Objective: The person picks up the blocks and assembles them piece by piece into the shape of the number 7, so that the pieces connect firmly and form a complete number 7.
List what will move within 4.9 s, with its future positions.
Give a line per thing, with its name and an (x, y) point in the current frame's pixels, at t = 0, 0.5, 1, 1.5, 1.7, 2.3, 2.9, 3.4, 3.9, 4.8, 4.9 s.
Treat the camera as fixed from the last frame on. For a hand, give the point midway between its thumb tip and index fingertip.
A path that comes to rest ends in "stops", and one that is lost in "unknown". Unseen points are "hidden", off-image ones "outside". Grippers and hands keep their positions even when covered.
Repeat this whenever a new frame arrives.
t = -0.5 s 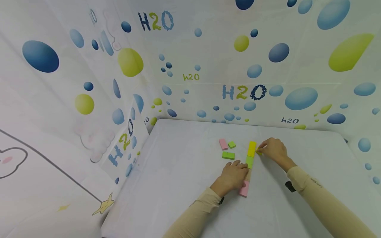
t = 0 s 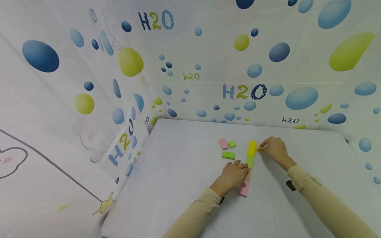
small yellow block: (260, 150) (259, 146) (259, 142) (258, 139) (258, 138) (255, 139) stops
right hand: (255, 148) (255, 144) (255, 140) (255, 138) (254, 138) (252, 138) stops

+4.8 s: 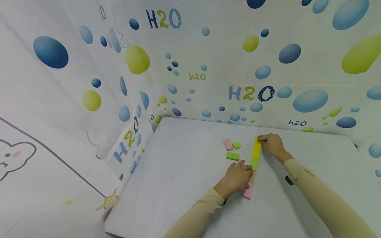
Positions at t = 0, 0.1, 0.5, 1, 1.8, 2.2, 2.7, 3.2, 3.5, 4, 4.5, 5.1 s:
right hand: (254, 139) (254, 140) (255, 139) (254, 142) (250, 154) (251, 156) stops

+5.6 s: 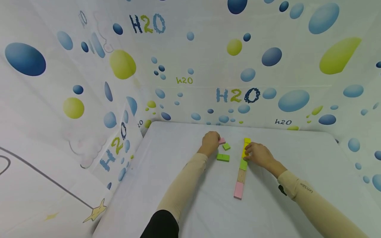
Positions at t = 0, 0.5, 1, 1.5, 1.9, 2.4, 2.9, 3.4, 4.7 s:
pink rectangular block: (221, 141) (225, 141) (228, 141) (230, 141) (232, 141) (235, 142) (237, 142) (238, 142) (240, 141)
left hand: (214, 140) (218, 139) (221, 139) (223, 140) (226, 140) (228, 140) (229, 141) (231, 141) (233, 139)

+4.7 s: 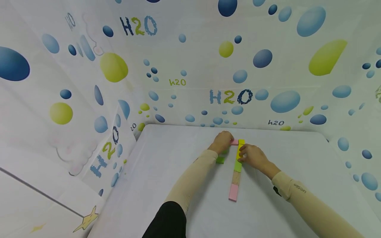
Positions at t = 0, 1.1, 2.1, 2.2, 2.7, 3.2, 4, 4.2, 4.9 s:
left hand: (227, 140) (228, 139) (219, 141) (218, 143) (216, 148) (216, 148) (216, 150) (215, 151) (213, 161)

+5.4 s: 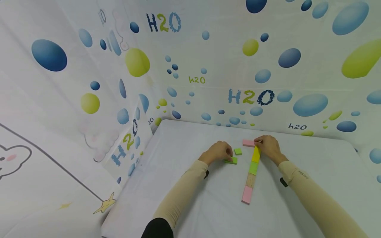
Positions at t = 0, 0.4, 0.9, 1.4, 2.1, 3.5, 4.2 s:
green rectangular block: (232, 160) (230, 158) (229, 156) (227, 153) (229, 149) (233, 144) (236, 143)
left hand: (227, 159) (225, 156) (224, 154) (223, 151) (224, 148) (228, 143) (231, 142)

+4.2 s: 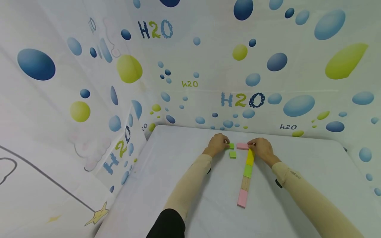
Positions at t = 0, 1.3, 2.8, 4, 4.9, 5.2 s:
left hand: (225, 145) (227, 144) (227, 144) (228, 155) stops

